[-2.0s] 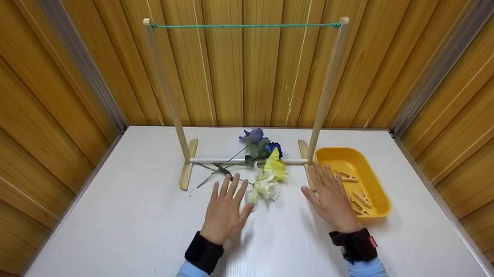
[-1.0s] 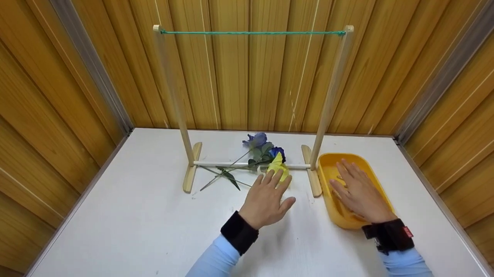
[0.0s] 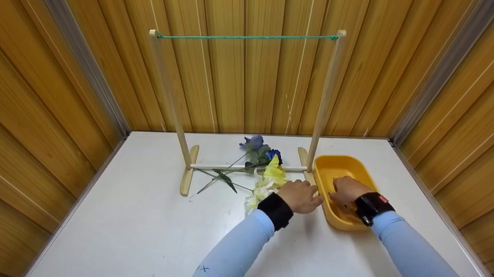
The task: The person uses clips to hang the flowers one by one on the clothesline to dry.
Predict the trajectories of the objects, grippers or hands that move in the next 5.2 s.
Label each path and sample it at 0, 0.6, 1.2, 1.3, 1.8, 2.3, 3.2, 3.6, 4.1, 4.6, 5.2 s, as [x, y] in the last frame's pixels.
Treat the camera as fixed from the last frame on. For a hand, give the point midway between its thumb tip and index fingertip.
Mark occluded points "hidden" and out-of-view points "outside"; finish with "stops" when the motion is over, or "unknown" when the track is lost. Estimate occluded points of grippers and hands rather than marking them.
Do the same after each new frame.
pale pink clothespin: hidden hidden [323, 173] [318, 173] [294, 182] [285, 183] stops
left hand: [324, 196] [323, 196] [308, 189] [306, 187] [295, 186] [289, 190] [283, 190] [243, 178] [217, 186] [211, 192] [212, 189]
right hand: [338, 197] [337, 199] [325, 176] [321, 175] [298, 181] [289, 184] stops

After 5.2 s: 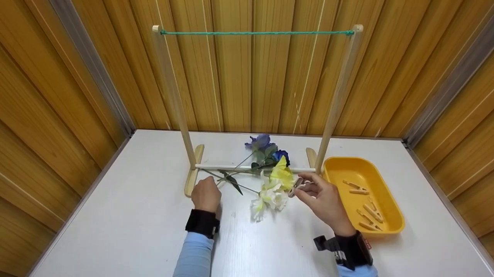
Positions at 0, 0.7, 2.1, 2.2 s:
purple iris flower: [258, 144] [252, 143] [242, 189] [246, 190]
pale pink clothespin: [296, 186] [296, 187] [311, 157] [315, 152]
left hand: [216, 191] [208, 168] [249, 119] [255, 119]
right hand: [299, 187] [299, 188] [315, 159] [318, 153]

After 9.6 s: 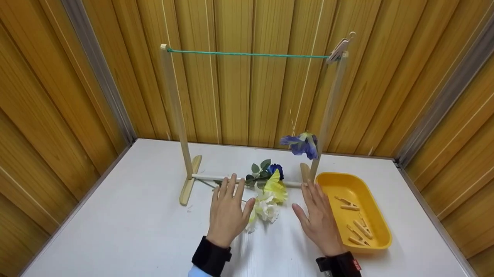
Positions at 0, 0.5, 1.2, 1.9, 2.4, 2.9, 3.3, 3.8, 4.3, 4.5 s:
beige clothespin: [357, 237] [357, 237] hidden hidden hidden hidden [340, 230] [317, 211] [300, 206] [297, 203]
left hand: [252, 191] [258, 198] [289, 209] [315, 228] [314, 229] [312, 229] [312, 225] [313, 214] [307, 215] [305, 214]
right hand: [303, 197] [308, 197] [338, 210] [339, 233] [345, 233] [349, 236] [343, 216] [323, 199] [307, 200] [303, 202]

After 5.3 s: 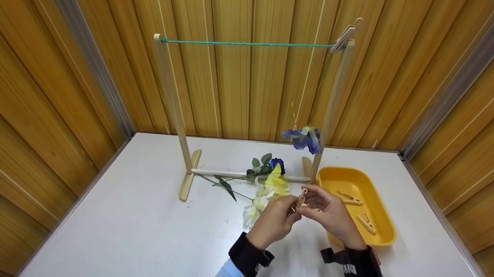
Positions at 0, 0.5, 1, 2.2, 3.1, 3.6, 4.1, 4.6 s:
white flower: [256, 205] [256, 205] [256, 205] [258, 206] [254, 211] [254, 218] [256, 222] [263, 221]
left hand: [308, 213] [297, 209] [263, 194] [245, 201] [238, 201] [245, 199] [257, 197] [265, 192]

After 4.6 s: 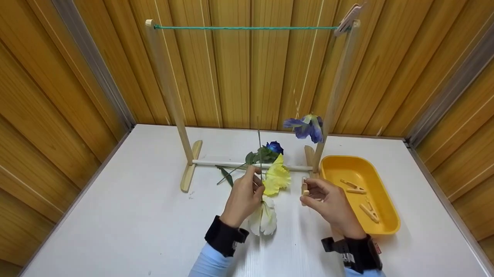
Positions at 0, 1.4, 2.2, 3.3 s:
white flower: [263, 215] [268, 212] [284, 218] [278, 200]
beige clothespin: [305, 189] [307, 187] [309, 186] [310, 162]
left hand: [267, 182] [271, 182] [267, 191] [272, 174]
right hand: [304, 193] [307, 192] [309, 191] [311, 169]

